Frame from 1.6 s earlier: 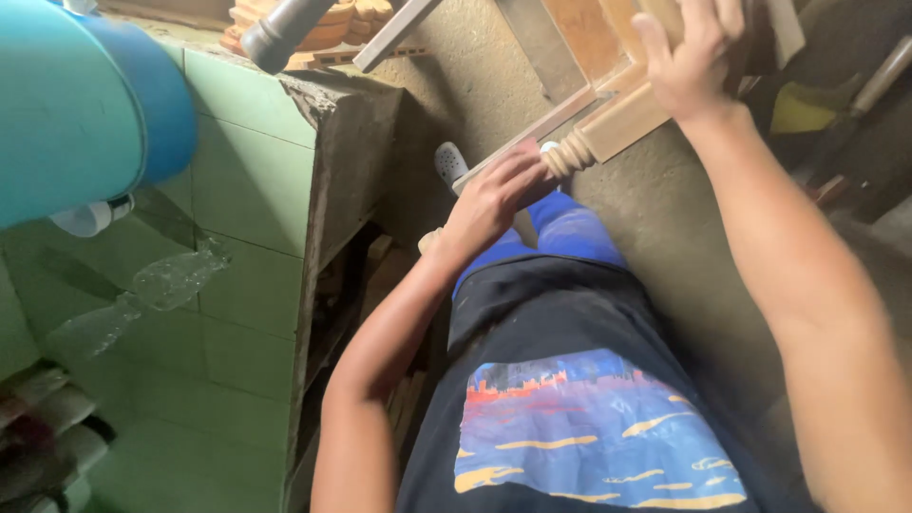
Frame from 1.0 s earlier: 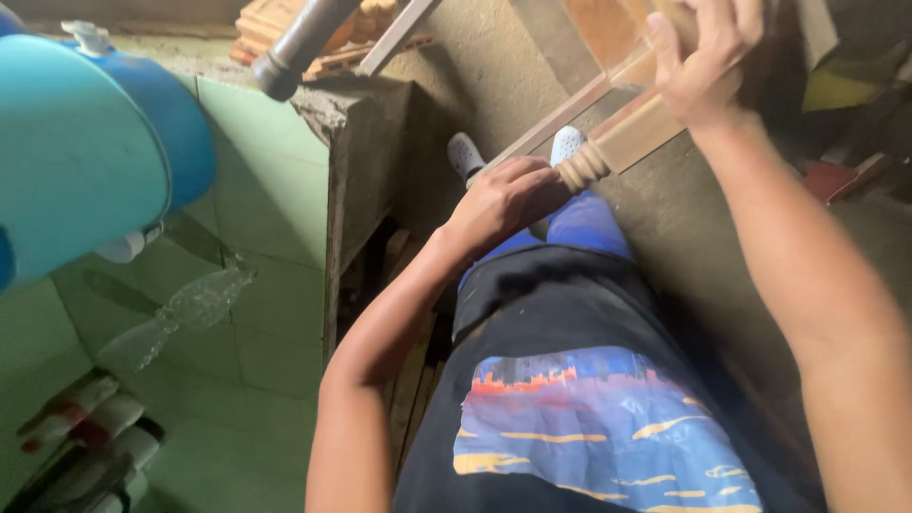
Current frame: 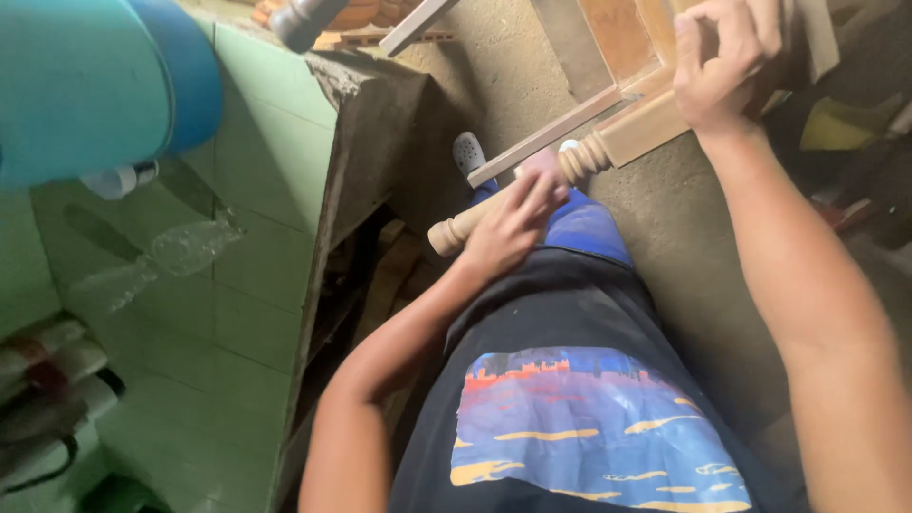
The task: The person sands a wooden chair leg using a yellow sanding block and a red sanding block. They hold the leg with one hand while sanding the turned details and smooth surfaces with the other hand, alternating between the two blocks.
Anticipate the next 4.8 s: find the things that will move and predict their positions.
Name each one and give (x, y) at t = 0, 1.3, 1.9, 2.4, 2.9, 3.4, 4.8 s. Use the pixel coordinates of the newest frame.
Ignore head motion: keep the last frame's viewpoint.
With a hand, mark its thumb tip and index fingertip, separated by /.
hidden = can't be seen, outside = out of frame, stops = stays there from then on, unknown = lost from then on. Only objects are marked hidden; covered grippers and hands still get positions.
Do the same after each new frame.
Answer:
wooden chair with turned legs: (641, 57) (621, 85) (638, 105) (691, 10) outside (733, 19) (666, 5)
red sanding block: (539, 167) (476, 208) (445, 282) (677, 173) hidden hidden (834, 163)
yellow sandpaper sheet: (841, 127) (841, 127) (841, 127) (841, 127) (841, 127) hidden (505, 222)
left hand: (535, 223)/(552, 197) (486, 256)/(497, 233) (442, 296)/(441, 283) (512, 233)/(488, 201) (521, 209)/(507, 187) (637, 211)/(625, 186) (559, 263)/(548, 231)
right hand: (685, 21)/(696, 33) (680, 35)/(694, 48) (608, 150)/(609, 148) (674, 178)/(679, 180) (844, 164)/(851, 152) (868, 96)/outside outside

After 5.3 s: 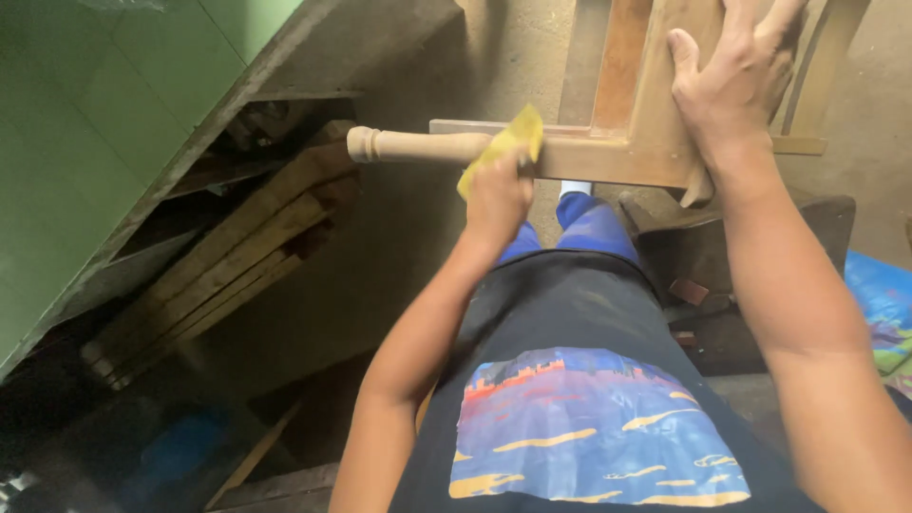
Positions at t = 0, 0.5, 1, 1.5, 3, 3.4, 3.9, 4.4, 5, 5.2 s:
wooden chair with turned legs: (644, 83) (638, 84) (634, 88) (630, 82) (610, 56) (605, 58) (602, 66) (614, 53) (612, 52) (604, 69)
yellow sandpaper sheet: (506, 147) (515, 113) (484, 160) (485, 160) (505, 150) (517, 148) (532, 141) (423, 149) (392, 207) (400, 142)
left hand: (520, 174)/(520, 175) (515, 142)/(511, 146) (487, 210)/(492, 169) (469, 204)/(472, 163) (457, 178)/(469, 145) (455, 175)/(472, 147) (468, 163)/(447, 143) (378, 160)/(394, 135) (342, 228)/(337, 202) (339, 175)/(328, 152)
right hand: (671, 35)/outside (672, 42)/(721, 5) (670, 40)/(724, 3) (669, 38)/(708, 12) (659, 43)/(690, 23) (659, 43)/(691, 24) (648, 42)/(677, 25) (660, 32)/(691, 12) (659, 28)/(694, 11) (657, 34)/(686, 16)

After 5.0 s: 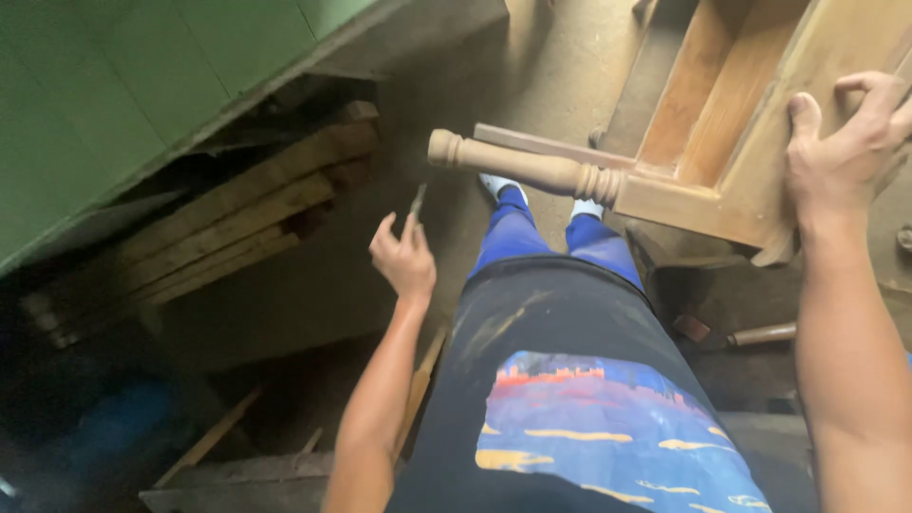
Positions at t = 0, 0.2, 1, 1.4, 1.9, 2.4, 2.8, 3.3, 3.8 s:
wooden chair with turned legs: (741, 107) (725, 123) (733, 101) (725, 100) (723, 100) (728, 89) (745, 68) (738, 90) (732, 108)
yellow sandpaper sheet: (418, 202) (430, 148) (435, 157) (417, 148) (414, 164) (402, 166) (399, 156) (442, 152) (425, 151)
left hand: (415, 231)/(416, 205) (437, 180)/(431, 155) (458, 176)/(449, 138) (455, 154)/(448, 124) (441, 171)/(436, 140) (472, 121)/(458, 144) (470, 117)/(455, 131) (438, 185)/(449, 157) (457, 168)/(458, 133)
right hand: (800, 95)/(847, 88) (796, 100)/(837, 91) (802, 106)/(836, 99) (797, 96)/(833, 91) (801, 97)/(825, 96) (789, 103)/(827, 97) (793, 101)/(834, 99) (806, 92)/(842, 92) (812, 91)/(846, 93)

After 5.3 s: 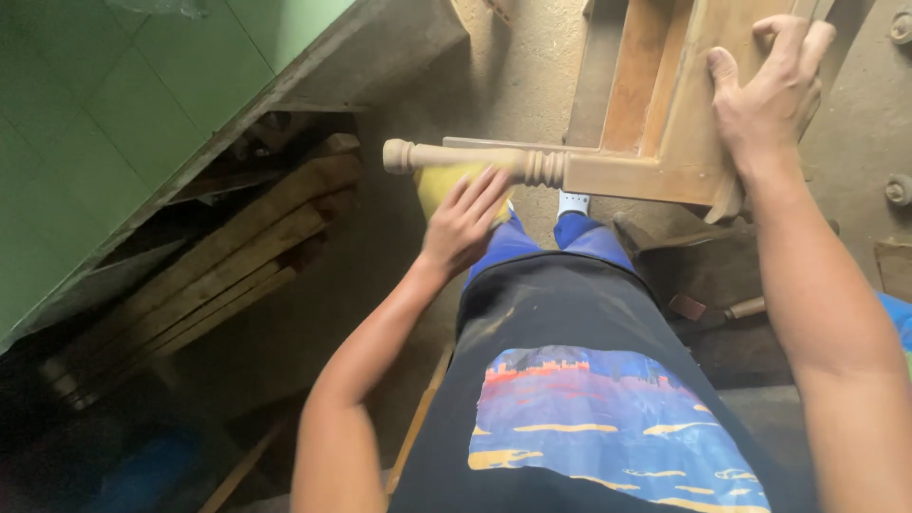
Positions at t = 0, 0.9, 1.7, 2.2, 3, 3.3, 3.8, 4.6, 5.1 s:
wooden chair with turned legs: (677, 93) (684, 100) (680, 87) (613, 67) (619, 71) (631, 104) (637, 147) (603, 127) (599, 133)
yellow sandpaper sheet: (453, 190) (399, 151) (580, 157) (410, 135) (404, 132) (404, 153) (475, 176) (529, 228) (519, 155)
left hand: (493, 212)/(504, 185) (442, 173)/(445, 140) (543, 152)/(560, 170) (366, 105)/(400, 99) (369, 98)/(418, 107) (386, 105)/(426, 122) (415, 124)/(417, 150) (428, 140)/(430, 150) (438, 149)/(442, 162)
right hand: (716, 52)/(765, 35) (726, 51)/(771, 38) (570, 189)/(584, 157) (438, 166)/(408, 140) (409, 155)/(387, 141) (421, 175)/(392, 159) (474, 197)/(469, 170) (531, 237)/(521, 243) (522, 186)/(518, 171)

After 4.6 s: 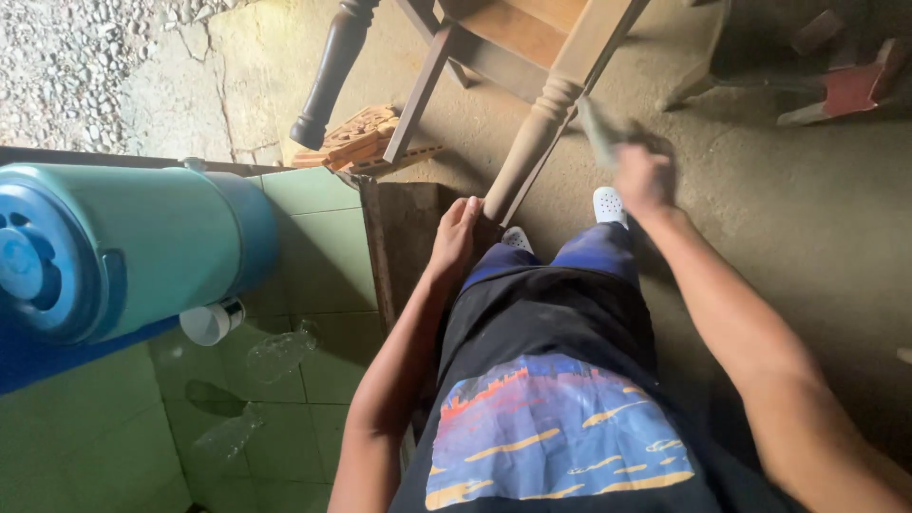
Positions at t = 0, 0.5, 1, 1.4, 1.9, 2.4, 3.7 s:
wooden chair with turned legs: (534, 36) (538, 38) (532, 19) (540, 13) outside (535, 7) (508, 15)
yellow sandpaper sheet: (596, 133) (520, 113) (574, 122) (643, 159) outside (604, 5) (513, 77)
left hand: (474, 200)/(484, 207) (484, 192)/(498, 200) (499, 192)/(496, 180) (557, 151)/(527, 107) (554, 143)/(521, 110) (543, 136)/(513, 100) (508, 145)/(501, 140)
right hand: (606, 132)/(608, 148) (550, 122)/(534, 120) (561, 152)/(556, 172) (637, 141)/(650, 144) (640, 4)/(662, 9) (598, 12)/(616, 15) (523, 105)/(537, 95)

